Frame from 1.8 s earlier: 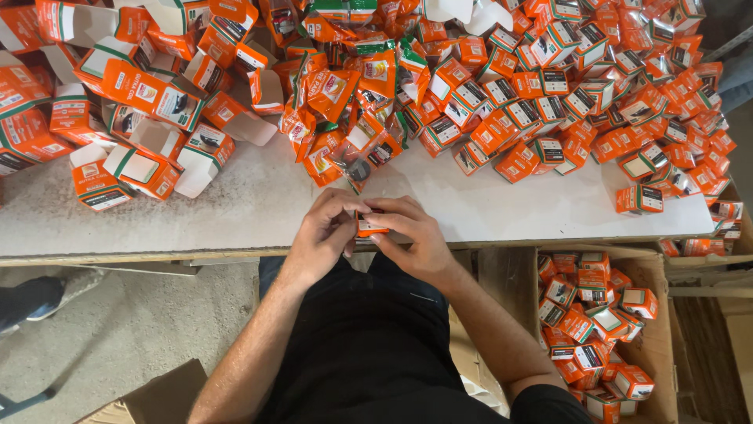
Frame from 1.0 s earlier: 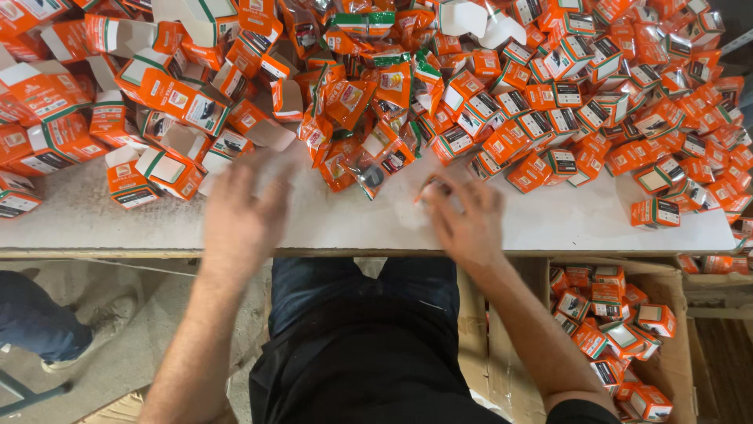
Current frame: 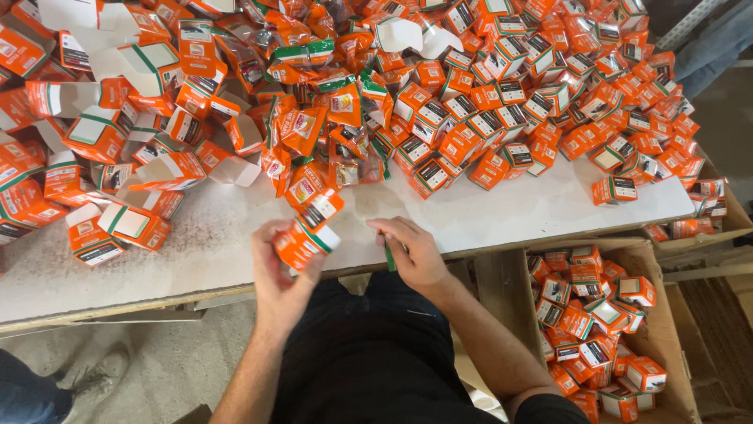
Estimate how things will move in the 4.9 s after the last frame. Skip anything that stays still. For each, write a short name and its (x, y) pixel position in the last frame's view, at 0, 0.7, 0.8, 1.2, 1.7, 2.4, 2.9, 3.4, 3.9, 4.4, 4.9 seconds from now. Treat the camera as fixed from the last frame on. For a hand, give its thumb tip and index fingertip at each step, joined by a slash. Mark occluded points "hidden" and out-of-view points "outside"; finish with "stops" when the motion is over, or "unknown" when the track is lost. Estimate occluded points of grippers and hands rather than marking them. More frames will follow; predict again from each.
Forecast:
small orange carton: (306, 236) (355, 240) (361, 241) (353, 237) (355, 232) (349, 238) (353, 237) (353, 237) (353, 245) (351, 242) (423, 223)
orange plastic packet: (388, 251) hidden hidden hidden (402, 223) (352, 229) hidden hidden hidden hidden hidden
left hand: (317, 255)/(286, 224) (344, 267)/(351, 244) (340, 269)/(348, 244) (348, 269)/(336, 243) (358, 258)/(344, 215) (358, 260)/(351, 230) (355, 259)/(350, 233) (355, 262)/(351, 246) (352, 264)/(335, 248) (350, 263)/(341, 243) (268, 256)/(252, 234)
right hand: (388, 239)/(371, 225) (374, 228)/(370, 218) (375, 226)/(373, 217) (374, 235)/(370, 226) (392, 244)/(409, 207) (370, 248)/(359, 228) (367, 254)/(361, 224) (363, 244)/(365, 219) (359, 256)/(350, 231) (355, 256)/(349, 241) (426, 237)/(425, 221)

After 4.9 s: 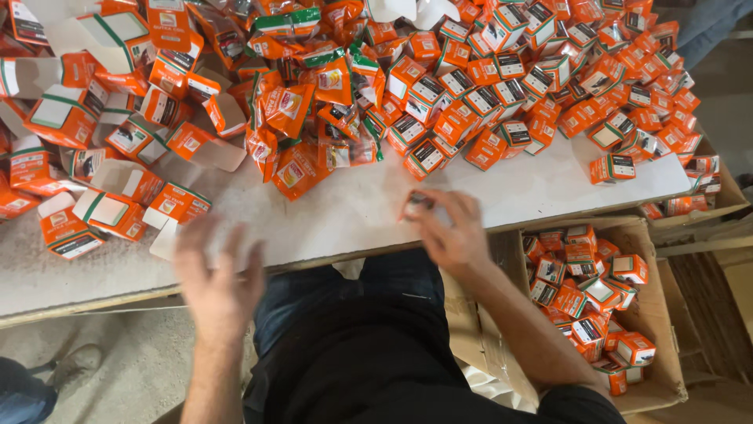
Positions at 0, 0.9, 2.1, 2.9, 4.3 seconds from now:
small orange carton: (418, 206) (467, 165) stops
small orange carton: (178, 211) (217, 219) (334, 213) (343, 227) (344, 217)
orange plastic packet: (296, 173) (327, 219) hidden (381, 227) (344, 212)
left hand: (258, 243)/(240, 221) (211, 237)/(181, 206) (330, 237)/(325, 209) (350, 249)/(330, 231) (346, 246)/(333, 209)
right hand: (421, 219)/(420, 204) (327, 242)/(330, 217) (361, 223)/(350, 202) (362, 214)/(355, 199) (347, 230)/(343, 205)

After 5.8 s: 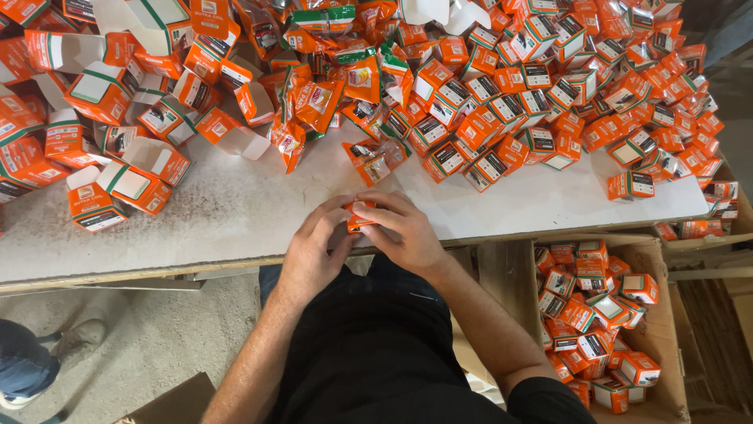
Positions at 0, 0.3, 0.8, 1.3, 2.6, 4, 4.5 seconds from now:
small orange carton: (361, 217) (363, 215) (426, 177) stops
small orange carton: (156, 160) (156, 160) (156, 160) (179, 133) (362, 212) (366, 213) (375, 213)
orange plastic packet: (376, 159) (376, 159) (366, 152) (396, 204) (404, 216) (367, 216) (376, 213)
left hand: (356, 238)/(347, 215) (350, 243)/(354, 228) (180, 202)/(142, 177) (199, 157)/(167, 108) (361, 236)/(352, 205) (368, 240)/(361, 203) (366, 237)/(369, 216)
right hand: (365, 229)/(355, 207) (372, 237)/(362, 212) (347, 190)/(358, 145) (365, 224)/(365, 214) (398, 217)/(402, 193) (372, 226)/(374, 207) (382, 229)/(386, 200)

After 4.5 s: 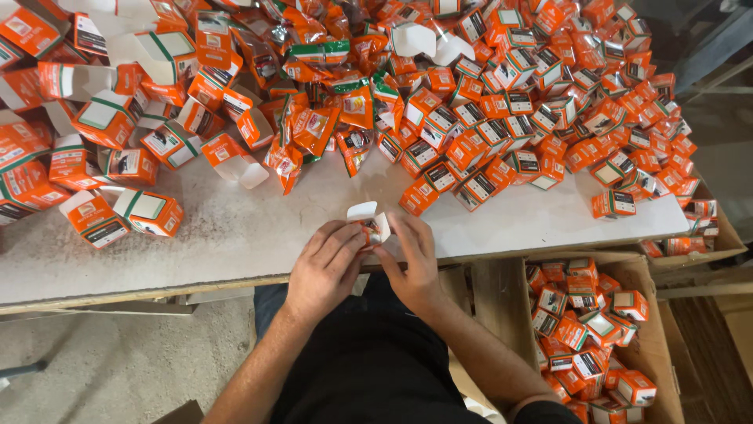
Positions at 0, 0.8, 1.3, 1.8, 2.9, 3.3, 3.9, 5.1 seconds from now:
small orange carton: (369, 231) (365, 235) (366, 239) (361, 235) (447, 167) stops
small orange carton: (232, 159) (232, 159) (232, 159) (232, 159) (232, 159) (238, 164) (221, 153) (350, 235)
orange plastic packet: (285, 165) (285, 165) (285, 165) (285, 165) (330, 234) (330, 246) (381, 254) (386, 238)
left hand: (361, 255)/(364, 234) (361, 257)/(355, 242) (361, 258)/(349, 232) (357, 260)/(355, 245) (319, 229)/(316, 222) (220, 175)/(237, 137) (231, 173)/(231, 138) (320, 257)/(330, 234)
right hand: (376, 247)/(381, 218) (369, 237)/(362, 217) (370, 249)/(361, 228) (368, 259)/(356, 233) (332, 254)/(320, 208) (341, 253)/(326, 236) (380, 233)/(366, 219) (373, 236)/(363, 218)

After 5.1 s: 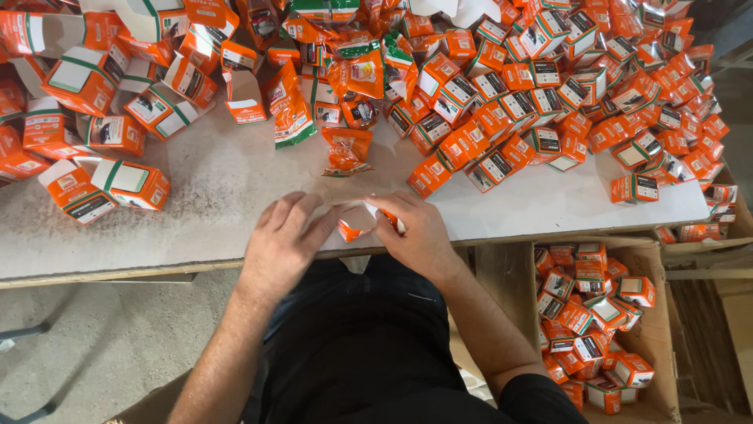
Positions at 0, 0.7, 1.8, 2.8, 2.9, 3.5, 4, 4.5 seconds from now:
small orange carton: (356, 220) (356, 213) (352, 217) (356, 208) (355, 209) (355, 218) (352, 216) (489, 186)
orange plastic packet: (393, 220) (382, 222) (350, 220) (357, 210) (357, 210) hidden hidden hidden
left hand: (323, 239)/(334, 215) (353, 233)/(340, 200) (352, 241)/(345, 212) (348, 235)/(348, 209) (348, 235)/(349, 211) (346, 238)/(335, 223) (346, 240)/(343, 220) (411, 214)/(408, 172)
right hand: (379, 217)/(369, 198) (383, 225)/(383, 196) (358, 223)/(354, 205) (365, 219)/(365, 192) (367, 222)/(367, 194) (360, 236)/(352, 210) (352, 233)/(352, 213) (480, 200)/(497, 181)

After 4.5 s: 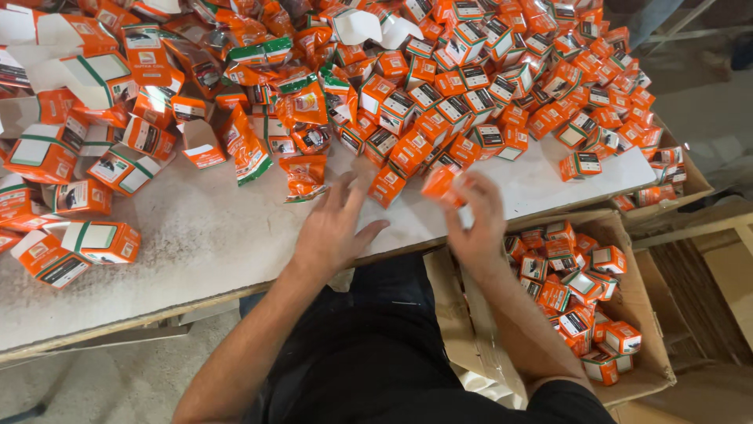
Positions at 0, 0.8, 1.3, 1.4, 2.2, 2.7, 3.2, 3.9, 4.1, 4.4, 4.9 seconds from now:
small orange carton: (445, 185) (483, 130) stops
small orange carton: (202, 144) (202, 144) (201, 142) (199, 144) (321, 238) (318, 239) (305, 228) (312, 235) (315, 234) (314, 229) (318, 225)
orange plastic packet: (304, 178) (308, 177) (336, 224) (333, 233) (355, 233) (343, 233) (329, 233) (317, 242) (316, 241) (317, 231) (319, 224)
left hand: (378, 223)/(366, 185) (311, 208)/(311, 177) (205, 154)/(203, 136) (205, 156)/(197, 144) (313, 266)/(311, 232) (326, 258)/(316, 225) (323, 257)/(304, 205) (327, 250)/(305, 220) (325, 255)/(307, 230) (319, 252)/(303, 239) (317, 250)/(309, 233)
right hand: (440, 199)/(449, 179) (468, 173)/(475, 153) (326, 237)/(327, 208) (338, 234)/(326, 217) (343, 223)/(336, 209) (333, 233)/(334, 223) (332, 252)/(344, 218) (319, 231)/(315, 219) (321, 241)/(316, 227) (320, 246)/(314, 217) (329, 239)/(335, 203)

